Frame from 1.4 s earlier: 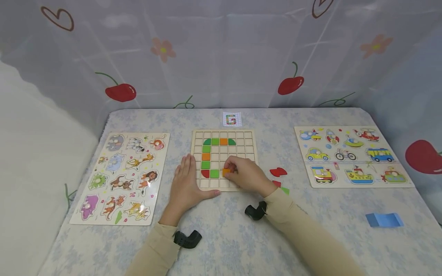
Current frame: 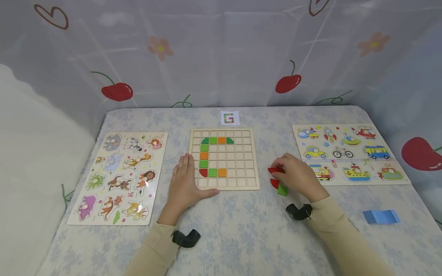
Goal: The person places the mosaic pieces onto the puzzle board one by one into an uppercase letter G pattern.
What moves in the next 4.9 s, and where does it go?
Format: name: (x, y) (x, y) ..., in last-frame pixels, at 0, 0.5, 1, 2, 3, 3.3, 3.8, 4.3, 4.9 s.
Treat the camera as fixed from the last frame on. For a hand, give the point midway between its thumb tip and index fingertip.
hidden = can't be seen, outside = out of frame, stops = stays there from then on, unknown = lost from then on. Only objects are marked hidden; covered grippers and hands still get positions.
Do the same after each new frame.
red quarter-circle tile: (272, 170) (270, 170) (268, 170) (231, 170) stops
light green square tile: (282, 190) (282, 190) (282, 190) hidden (282, 189) (283, 188) (263, 173) (233, 162) (230, 163)
right hand: (273, 173) (272, 172) (270, 172) (232, 174) (283, 189) (285, 193) (266, 174) (236, 163) (237, 166)

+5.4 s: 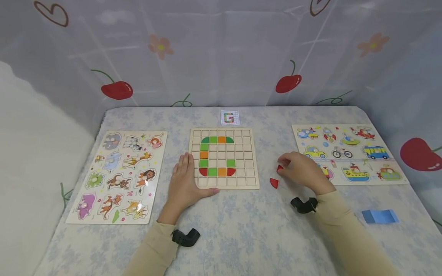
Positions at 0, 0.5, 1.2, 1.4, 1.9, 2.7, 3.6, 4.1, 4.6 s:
red quarter-circle tile: (280, 168) (276, 166) (233, 154) (231, 154) (230, 156) (230, 156) (230, 156) hidden hidden
red quarter-circle tile: (274, 182) (274, 182) (274, 182) (274, 182) (274, 182) (275, 183) (260, 167) (226, 155) (221, 155)
right hand: (279, 168) (277, 168) (234, 154) (232, 155) (242, 157) (275, 185) (262, 168) (229, 155) (223, 156)

